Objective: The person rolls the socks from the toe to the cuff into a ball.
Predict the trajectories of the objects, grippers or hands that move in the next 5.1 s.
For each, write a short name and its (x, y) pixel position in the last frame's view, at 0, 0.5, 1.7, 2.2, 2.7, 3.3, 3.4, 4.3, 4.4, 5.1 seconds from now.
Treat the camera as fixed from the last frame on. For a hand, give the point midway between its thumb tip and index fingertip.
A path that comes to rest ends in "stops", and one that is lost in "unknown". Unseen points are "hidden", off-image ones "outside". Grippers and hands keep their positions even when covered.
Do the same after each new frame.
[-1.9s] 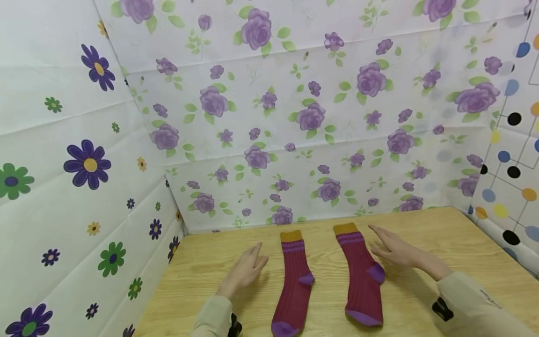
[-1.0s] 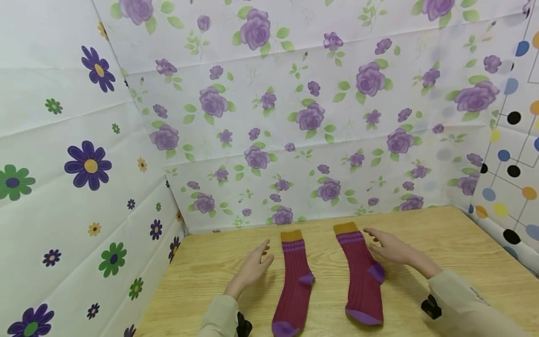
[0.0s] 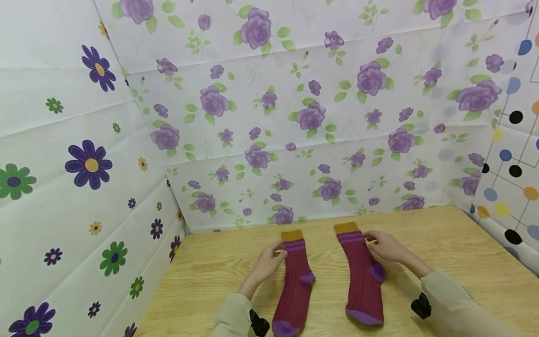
left hand: (283, 243) (290, 243) (311, 250) (321, 254) (330, 261) (340, 264) (341, 265) (345, 265) (347, 266) (351, 270)

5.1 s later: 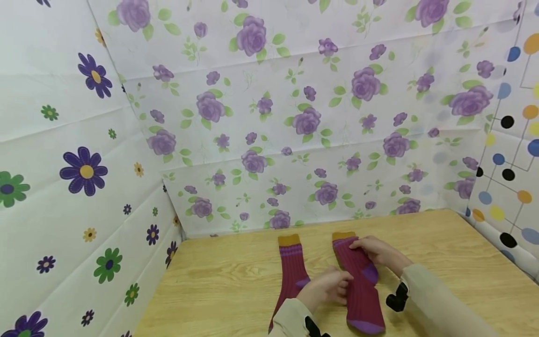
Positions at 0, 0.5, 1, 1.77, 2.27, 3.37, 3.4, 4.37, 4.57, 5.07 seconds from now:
maroon sock with mustard cuff and purple heel and toe: (360, 279) (356, 278) (356, 274) (352, 274) (347, 274) (336, 276) (336, 276) (324, 278) (321, 278) (315, 279)
left hand: (348, 274) (352, 285) (351, 289) (343, 297) (339, 297) (326, 301) (326, 301) (316, 305) (313, 305) (307, 309)
right hand: (347, 245) (342, 236) (346, 225) (347, 227) unknown

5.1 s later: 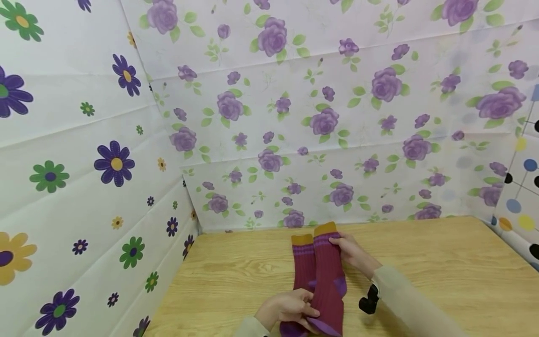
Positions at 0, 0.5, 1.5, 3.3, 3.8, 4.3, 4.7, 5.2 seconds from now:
maroon sock with mustard cuff and purple heel and toe: (328, 280) (322, 280) (314, 275) (309, 270) (306, 272) (305, 279) stops
left hand: (320, 308) (314, 308) (304, 302) (298, 297) (293, 301) (290, 312) (286, 315) (283, 313)
right hand: (323, 234) (318, 233) (311, 231) unknown

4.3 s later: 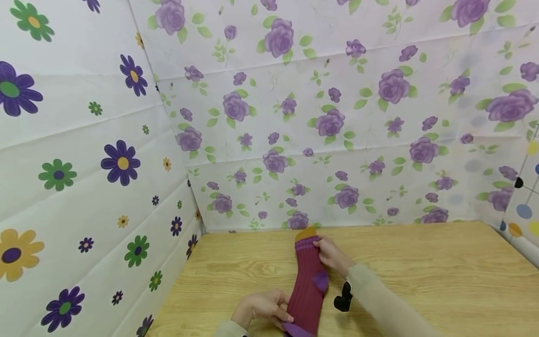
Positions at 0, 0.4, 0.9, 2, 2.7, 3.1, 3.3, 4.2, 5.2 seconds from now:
left hand: (293, 315) (289, 318) (286, 315) (288, 311) (296, 296) (299, 292) (299, 292) (300, 301) (302, 316)
right hand: (305, 236) (307, 241) (307, 247) (306, 258) (305, 270) (304, 272) (304, 275) (306, 296) (303, 324)

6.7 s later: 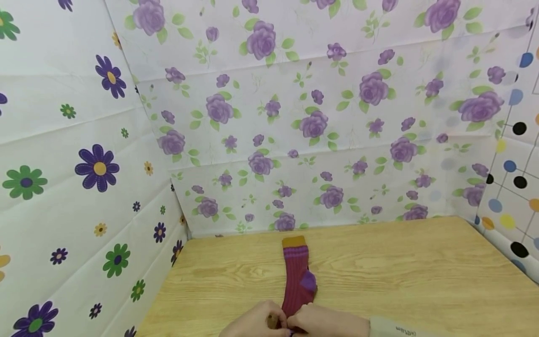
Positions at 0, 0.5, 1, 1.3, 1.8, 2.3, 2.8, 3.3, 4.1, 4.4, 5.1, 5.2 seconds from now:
left hand: (286, 325) (288, 326) (289, 322) (287, 326) (290, 330) (287, 326) (288, 322) (290, 316) (289, 311) (289, 310) (285, 307) (285, 307)
right hand: (288, 332) (283, 329) (285, 327) (287, 329) (288, 334) (293, 327) (297, 323) (295, 320) (296, 314) (293, 312) (291, 317) (291, 317)

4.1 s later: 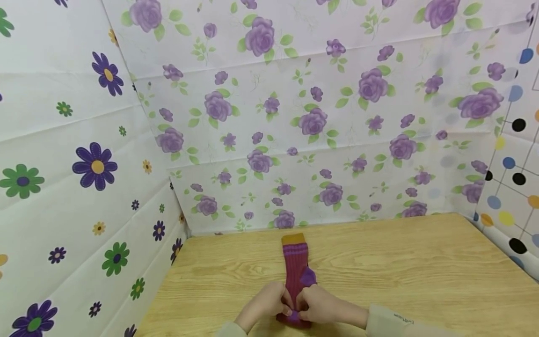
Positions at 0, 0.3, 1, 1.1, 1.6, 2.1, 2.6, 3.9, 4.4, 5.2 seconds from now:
left hand: (289, 308) (289, 307) (284, 305) (284, 304) (288, 304) (288, 310) (290, 310) (286, 301) (294, 296) (290, 295)
right hand: (295, 311) (293, 310) (290, 314) (290, 314) (294, 312) (295, 310) (295, 309) (300, 303) (296, 300) (295, 302)

